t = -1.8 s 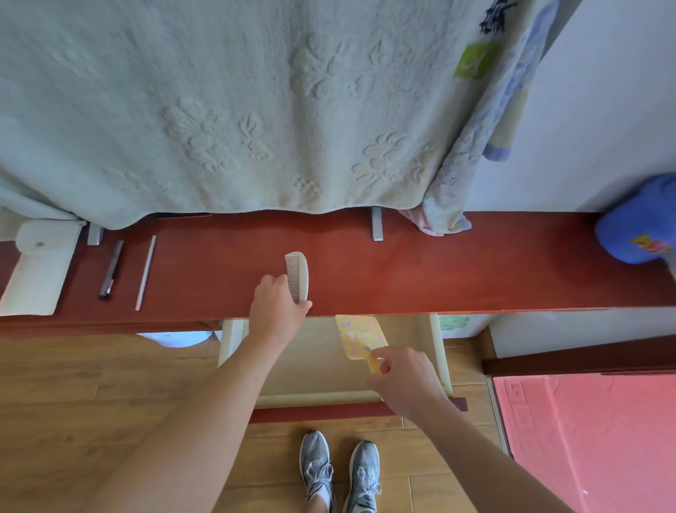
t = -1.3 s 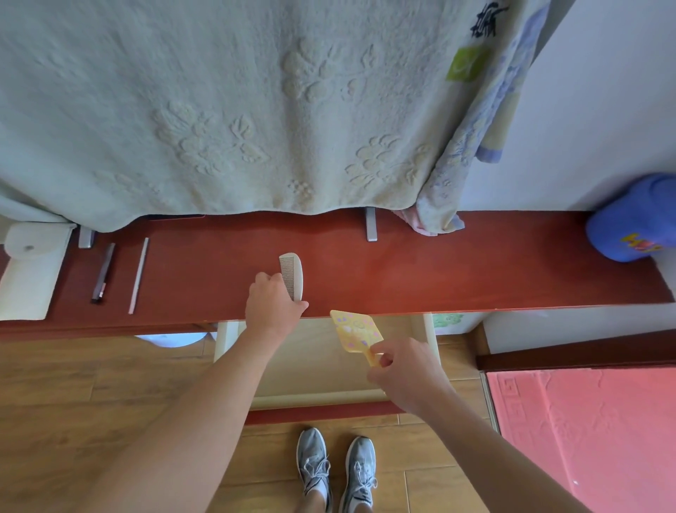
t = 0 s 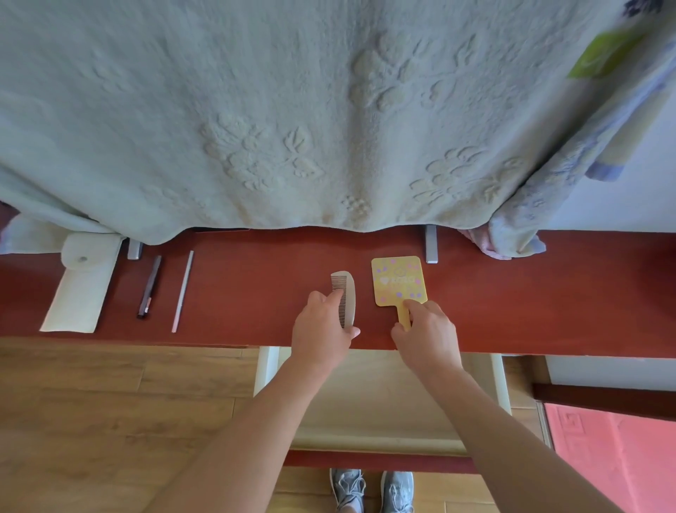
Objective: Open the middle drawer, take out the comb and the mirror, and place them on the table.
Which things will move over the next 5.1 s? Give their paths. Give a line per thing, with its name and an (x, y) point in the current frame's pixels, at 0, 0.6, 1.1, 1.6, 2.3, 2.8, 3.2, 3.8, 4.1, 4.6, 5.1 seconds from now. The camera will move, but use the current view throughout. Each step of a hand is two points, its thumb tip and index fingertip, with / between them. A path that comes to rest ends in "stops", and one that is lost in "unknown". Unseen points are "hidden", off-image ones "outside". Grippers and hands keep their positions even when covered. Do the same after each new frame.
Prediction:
wooden drawer with red front: (378, 415) (378, 415) (378, 415) (378, 415) (379, 397) (379, 368) (380, 370) (375, 353) stops
left hand: (359, 324)/(341, 289) (361, 323)/(343, 291) (350, 349)/(327, 308) (344, 474)/(334, 425) (326, 434)/(324, 413) (331, 389)/(322, 363) (333, 381)/(308, 317) (327, 355)/(305, 327) (327, 350)/(305, 328) (325, 354)/(307, 331) (342, 389)/(314, 344)
right hand: (401, 321)/(405, 305) (398, 317)/(405, 309) (417, 356)/(424, 325) (447, 473)/(444, 440) (452, 442)/(445, 433) (442, 391)/(440, 369) (434, 380)/(450, 320) (441, 358)/(449, 330) (441, 355)/(449, 330) (441, 360)/(448, 332) (449, 397)/(460, 350)

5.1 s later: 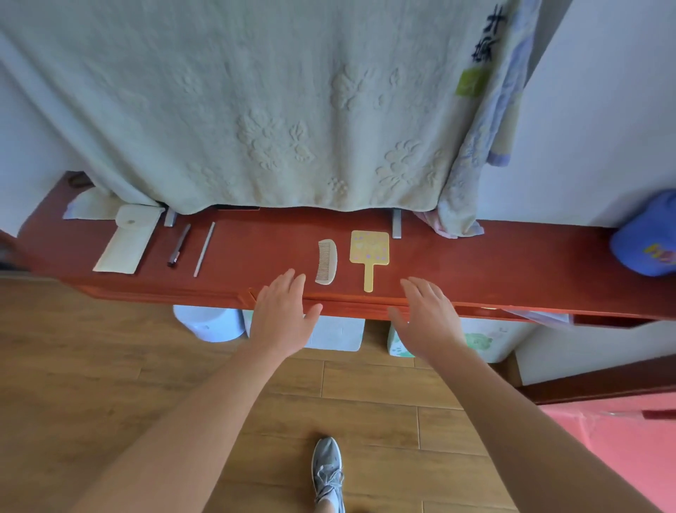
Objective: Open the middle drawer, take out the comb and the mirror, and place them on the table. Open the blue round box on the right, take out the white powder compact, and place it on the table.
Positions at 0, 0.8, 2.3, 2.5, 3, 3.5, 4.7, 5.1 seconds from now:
blue lid with yellow knob: (671, 205) (671, 205) (671, 205) (671, 205) (671, 205) (671, 205) outside (663, 206)
left hand: (319, 300)/(301, 272) (326, 339)/(311, 295) (505, 297)/(496, 263) (552, 294)/(539, 263) (621, 225)/(608, 209) outside outside outside/(667, 193)
right hand: (393, 303)/(404, 277) (492, 358)/(486, 313) outside outside outside outside outside outside

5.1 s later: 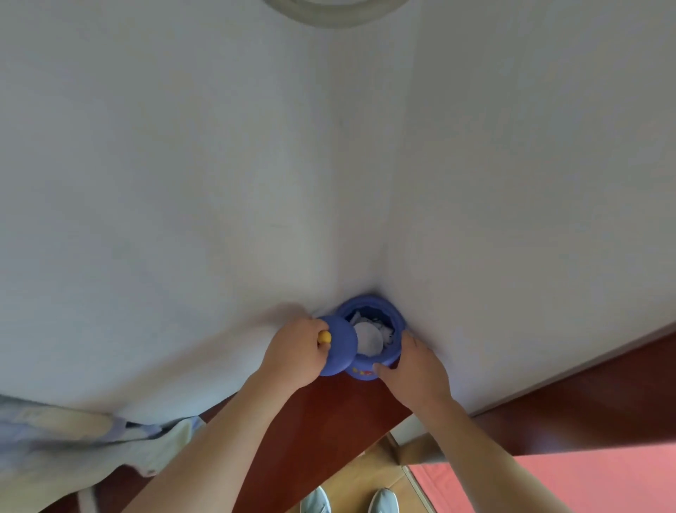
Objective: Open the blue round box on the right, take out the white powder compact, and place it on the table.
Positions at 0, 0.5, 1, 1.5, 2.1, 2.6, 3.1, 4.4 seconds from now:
blue lid with yellow knob: (330, 344) (304, 376) (315, 381) stops
white round powder compact: (368, 338) (368, 338) (368, 338) (368, 338) (368, 338) (368, 338) (374, 346) (349, 341)
left hand: (321, 334)/(320, 339) (296, 368)/(293, 374) (308, 380)/(305, 384) (317, 379)/(314, 378) (334, 349)/(331, 335) (373, 332)/(374, 309) (370, 335)/(370, 336) (334, 327)/(346, 323)

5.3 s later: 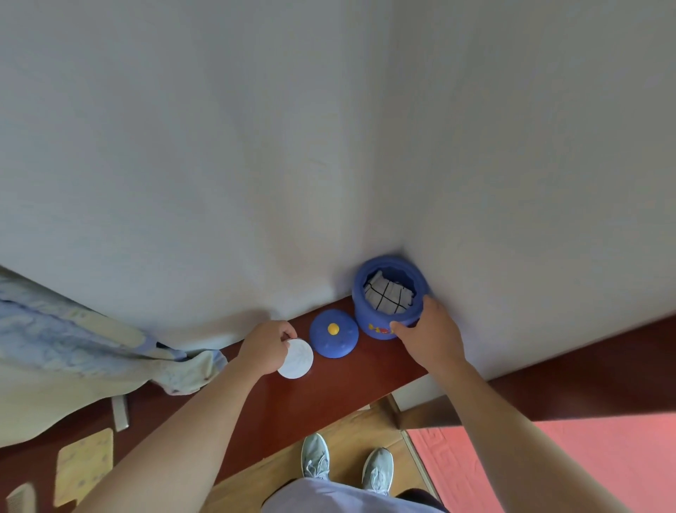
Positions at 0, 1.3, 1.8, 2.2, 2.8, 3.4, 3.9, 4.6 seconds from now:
blue lid with yellow knob: (334, 333) (334, 333) (337, 333) (330, 327) (370, 292) (396, 286) stops
left hand: (282, 344)/(295, 342) (300, 338)/(305, 324) (331, 332)/(329, 334) (324, 325)/(327, 324) (364, 289)/(367, 284) (392, 283)/(386, 289) (393, 284)/(390, 287) (367, 299)/(360, 276)

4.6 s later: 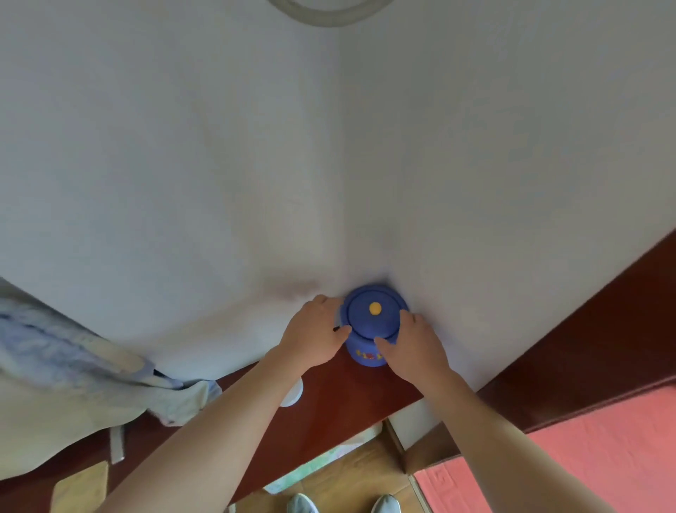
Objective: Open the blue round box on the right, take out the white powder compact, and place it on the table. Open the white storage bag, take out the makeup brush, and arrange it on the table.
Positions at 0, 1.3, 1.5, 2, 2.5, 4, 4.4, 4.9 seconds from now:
left hand: (349, 323)/(344, 302) (218, 445)/(222, 419) (218, 497)/(220, 455) outside outside outside outside outside
right hand: (378, 336)/(399, 316) (358, 450)/(369, 434) (367, 482)/(375, 465) outside outside outside outside outside

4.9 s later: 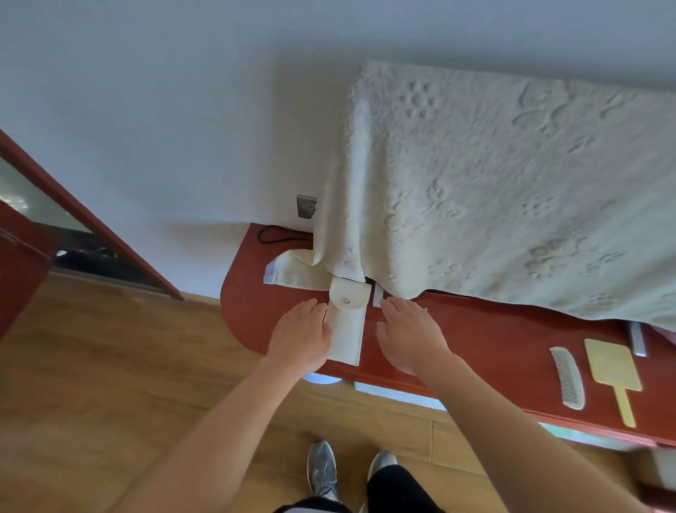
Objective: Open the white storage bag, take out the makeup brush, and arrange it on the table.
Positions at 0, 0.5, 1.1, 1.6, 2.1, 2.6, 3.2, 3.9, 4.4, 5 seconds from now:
white storage pouch: (346, 320) (346, 320) (343, 322) (345, 320) (398, 315) (429, 326) (434, 329) (431, 324) (428, 332) (401, 337)
makeup brush: hidden hidden hidden hidden hidden hidden hidden hidden (453, 285) (464, 260)
left hand: (325, 317)/(322, 308) (339, 309)/(323, 296) (342, 314)/(336, 305) (343, 312)/(337, 295) (399, 303)/(389, 282) (421, 316)/(417, 294) (419, 337)/(418, 310) (422, 327)/(416, 304) (418, 337)/(415, 311) (390, 339)/(389, 316)
right hand: (383, 319)/(381, 311) (357, 311)/(350, 290) (365, 312)/(354, 306) (366, 300)/(358, 296) (429, 285)/(419, 280) (472, 273)/(465, 273) (491, 220)/(481, 219) (456, 280)/(459, 269) (466, 267)/(464, 274) (515, 216)/(505, 224)

